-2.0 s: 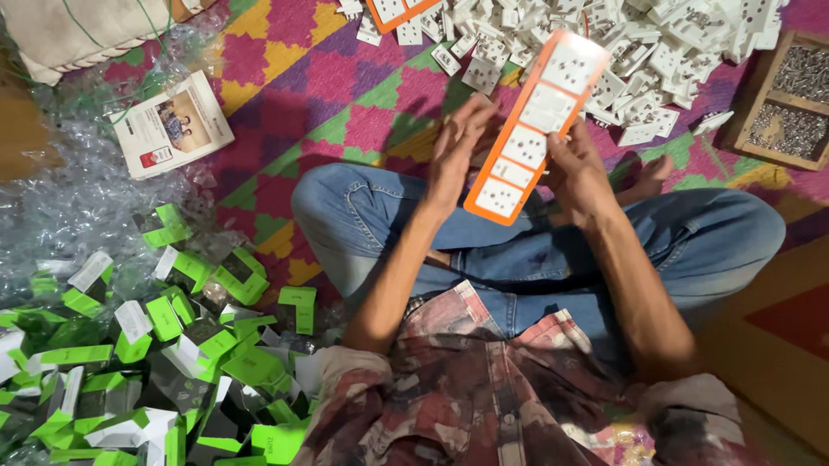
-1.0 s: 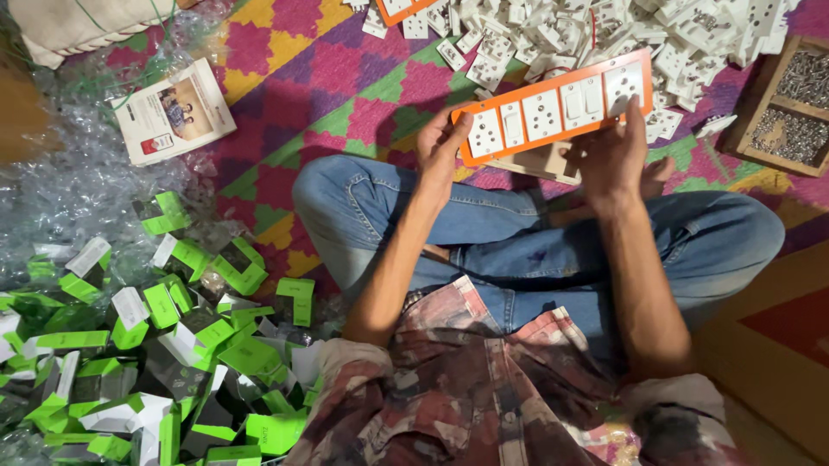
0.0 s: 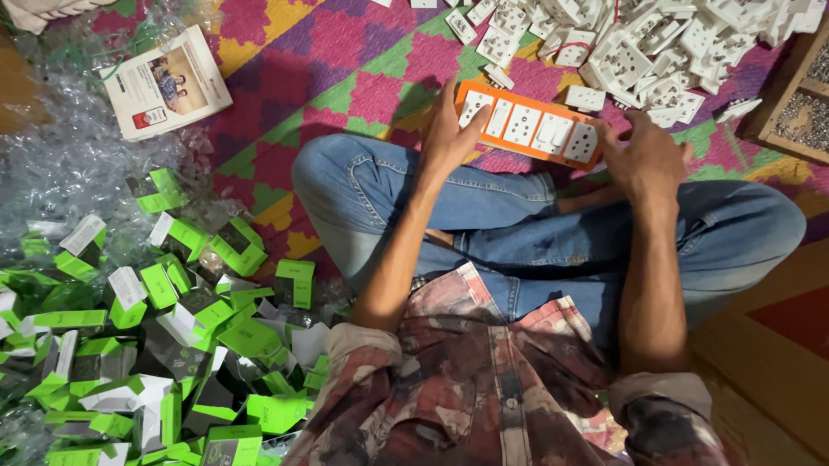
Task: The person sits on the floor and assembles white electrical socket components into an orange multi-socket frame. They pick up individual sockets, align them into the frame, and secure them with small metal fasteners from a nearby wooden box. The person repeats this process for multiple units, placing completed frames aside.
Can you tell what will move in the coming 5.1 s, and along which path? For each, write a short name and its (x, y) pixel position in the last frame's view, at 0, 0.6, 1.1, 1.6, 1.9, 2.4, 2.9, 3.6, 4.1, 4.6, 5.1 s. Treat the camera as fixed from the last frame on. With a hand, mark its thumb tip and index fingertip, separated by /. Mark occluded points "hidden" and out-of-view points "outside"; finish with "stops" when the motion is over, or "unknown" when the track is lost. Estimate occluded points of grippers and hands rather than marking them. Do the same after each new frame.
orange faceplate filled with white sockets: (528, 126) (525, 126) (530, 122) (387, 11) (226, 48) (228, 65) (237, 77) stops
wooden switchboard box: hidden hidden hidden hidden hidden (252, 70) (258, 72) (267, 77) stops
left hand: (487, 109)/(453, 71) (493, 125)/(457, 83) (490, 112)/(508, 89) (348, 80)/(326, 17) (268, 94)/(206, 74) (275, 91)/(218, 93) (293, 44)/(263, 39) (475, 150)/(460, 119) (471, 148)/(454, 115) (472, 146)/(453, 119) (470, 142)/(454, 113)
right hand: (598, 125)/(628, 117) (564, 170)/(588, 109) (561, 164)/(585, 111) (537, 159)/(572, 97) (529, 156)/(548, 110) (524, 154)/(542, 120) (528, 158)/(539, 123) outside outside (625, 68)/(629, 55) (531, 153)/(538, 115)

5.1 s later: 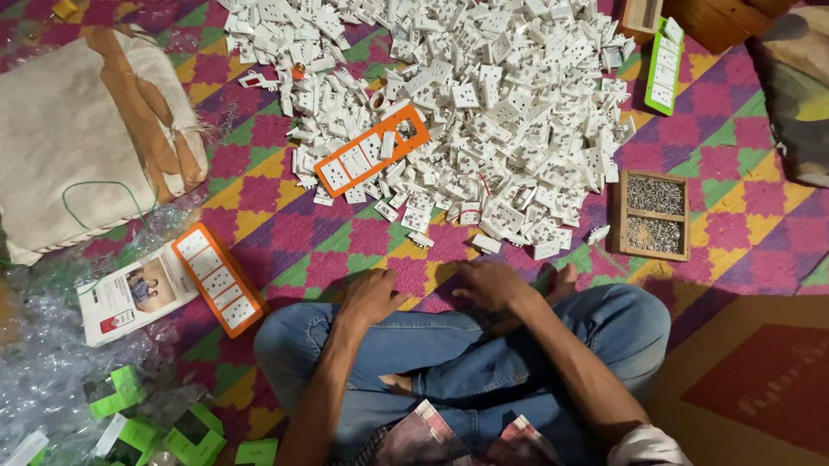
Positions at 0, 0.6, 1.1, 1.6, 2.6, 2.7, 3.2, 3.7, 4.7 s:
orange frame with empty cutouts: hidden hidden hidden hidden (390, 35) (398, 51) (441, 158) (443, 201) (449, 283)
wooden switchboard box: hidden hidden hidden hidden (364, 53) (369, 66) (412, 178) (411, 218) (455, 302)
left hand: (407, 295)/(391, 276) (409, 296)/(391, 276) (408, 293)/(391, 276) (406, 295)/(390, 274) (409, 297)/(393, 272) (409, 290)/(391, 268) (420, 217)/(406, 182) (448, 233)/(448, 214) (445, 264)/(451, 256)
right hand: (456, 293)/(454, 266) (453, 292)/(453, 268) (452, 288)/(451, 265) (532, 31)/(511, 39) (401, 53)/(408, 50) (411, 70)/(415, 63) (479, 210)/(469, 184) (483, 252)/(483, 217) (482, 278)/(504, 265)

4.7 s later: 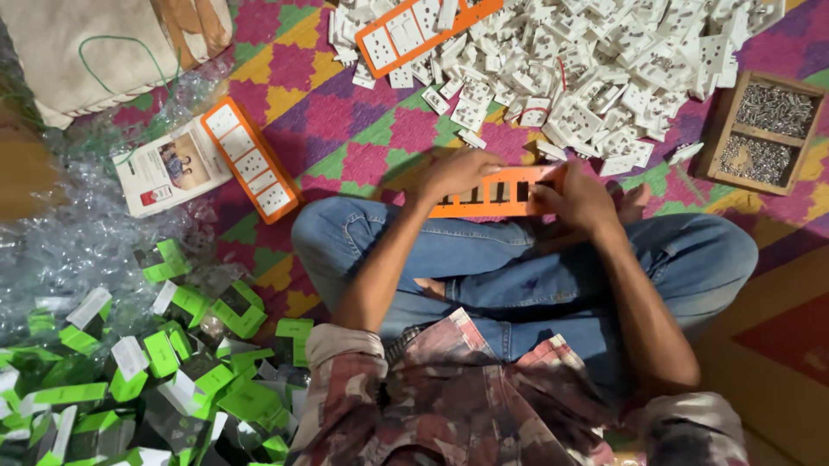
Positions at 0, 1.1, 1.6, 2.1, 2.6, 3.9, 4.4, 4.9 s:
orange frame with empty cutouts: (495, 193) (494, 181) (495, 180) (493, 178) (494, 180) (487, 183) (513, 160) (507, 176)
wooden switchboard box: (499, 214) hidden hidden hidden hidden (479, 200) stops
left hand: (494, 170)/(502, 162) (491, 215)/(496, 156) (485, 208)/(498, 155) (483, 207)/(497, 155) (481, 209)/(497, 155) (483, 209)/(488, 151) (426, 142)/(441, 135) (428, 152)/(464, 152)
right hand: (534, 191)/(562, 179) (550, 179)/(561, 162) (545, 178)/(559, 159) (541, 182)/(555, 165) (540, 185)/(554, 165) (551, 172)/(549, 160) (589, 150)/(581, 141) (573, 159)/(566, 153)

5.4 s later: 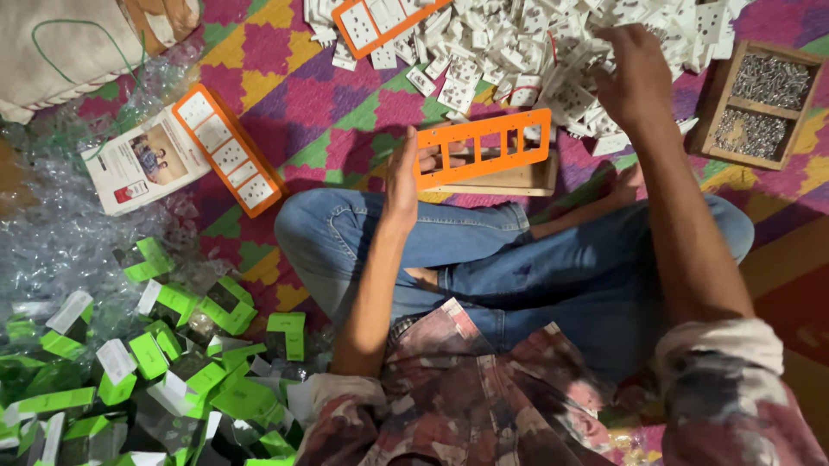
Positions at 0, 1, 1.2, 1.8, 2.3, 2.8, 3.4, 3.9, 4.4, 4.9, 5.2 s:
orange frame with empty cutouts: (479, 149) (513, 124) (518, 123) (520, 128) (519, 126) (518, 129) (525, 143) (530, 147) stops
white square socket: hidden (501, 141) (482, 154) (524, 128) (473, 154) (471, 155) (471, 157) (476, 157) stops
left hand: (408, 129)/(443, 126) (435, 136)/(465, 124) (437, 137)/(470, 128) (434, 140)/(463, 131) (440, 137)/(471, 130) (469, 149)/(478, 131) (471, 151)/(472, 134) (483, 150)/(483, 132) stops
right hand: (598, 72)/(602, 38) (512, 151)/(513, 138) (496, 162)/(495, 154) (532, 137)/(530, 134) (490, 160)/(493, 153) (484, 160)/(503, 162) (721, 37)/(724, 31) (772, 71)/(773, 70) (787, 68)/(787, 68) (783, 80)/(803, 69) (791, 65)/(792, 69)

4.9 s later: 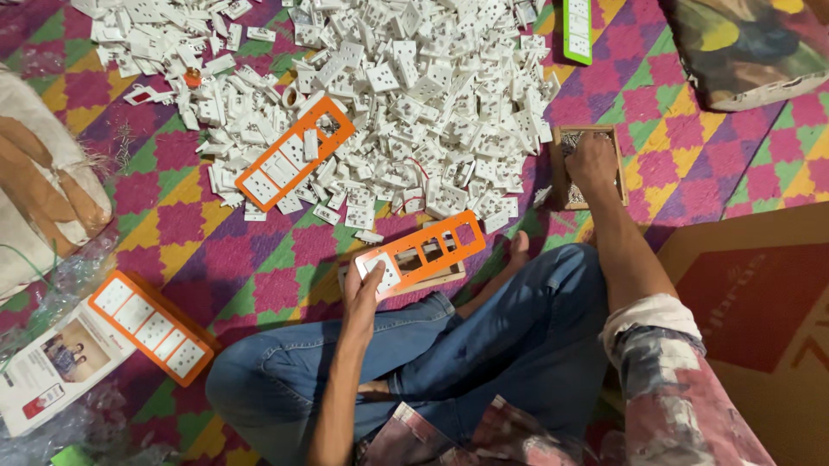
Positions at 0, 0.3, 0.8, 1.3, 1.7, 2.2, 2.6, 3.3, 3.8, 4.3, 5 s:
orange frame with empty cutouts: (420, 255) (419, 255) (418, 251) (414, 260) (415, 265) (418, 268) (413, 270) (422, 266) (425, 267) (427, 268) (419, 271)
white square socket: (377, 272) (377, 271) (380, 266) (383, 267) (384, 275) stops
left hand: (380, 266)/(377, 249) (381, 265)/(378, 251) (381, 262)/(379, 249) (385, 263)/(382, 251) (385, 269)/(383, 259) (392, 271)/(388, 259) (390, 272)/(386, 261) (400, 274)/(389, 254) (400, 276)/(393, 257) (401, 276)/(393, 255) (396, 274)/(377, 237)
right hand: (579, 155)/(587, 145) (577, 145)/(579, 148) (513, 146)/(509, 140) (420, 231)/(417, 227) (402, 251)/(400, 247) (395, 264)/(389, 261) (404, 266)/(390, 261) (405, 265)/(398, 255) (406, 262)/(399, 254) (401, 265)/(405, 250) (396, 261)/(396, 252)

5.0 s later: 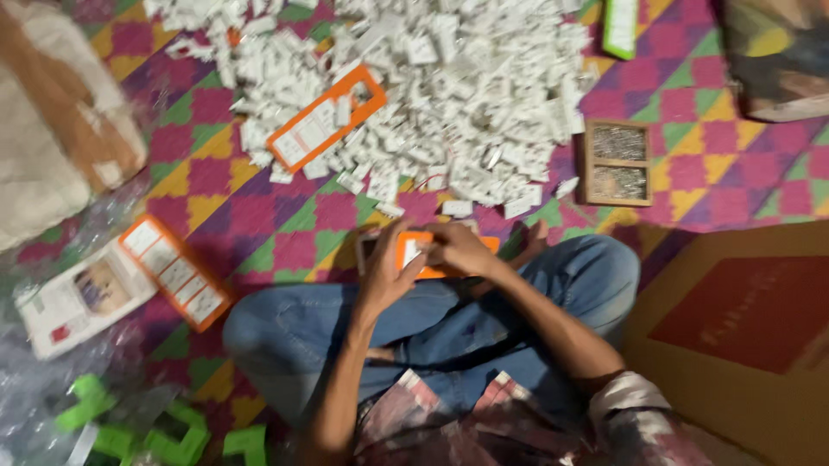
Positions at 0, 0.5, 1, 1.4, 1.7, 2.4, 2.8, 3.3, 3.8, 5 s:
orange faceplate filled with white sockets: (174, 272) (118, 299) (129, 295) (125, 281) (107, 242) outside outside outside outside outside
wooden switchboard box: hidden hidden (180, 340) (114, 310) (138, 308) outside outside (697, 5) (730, 17) outside
orange frame with empty cutouts: (446, 255) (431, 268) (423, 277) (426, 271) (427, 274) (436, 250) (442, 261) (441, 264) (440, 264) (429, 261)
white square socket: (414, 252) (413, 260) (402, 266) (406, 262) (407, 264) (398, 248) (402, 257) hidden hidden hidden
left hand: (425, 253)/(411, 215) (190, 294)/(129, 308) (212, 305)/(150, 321) (209, 304)/(124, 313) (194, 256)/(108, 259) (550, 24)/outside outside (694, 17)/outside (702, 35)/outside (738, 73)/(690, 37)
right hand: (423, 244)/(424, 235) (419, 247)/(423, 258) (404, 252)/(412, 264) (409, 246)/(420, 263) (415, 253)/(415, 263) (404, 235)/(413, 238) (407, 240)/(401, 231) (403, 236)/(404, 237) (397, 240)/(393, 230) (385, 251)/(385, 212)

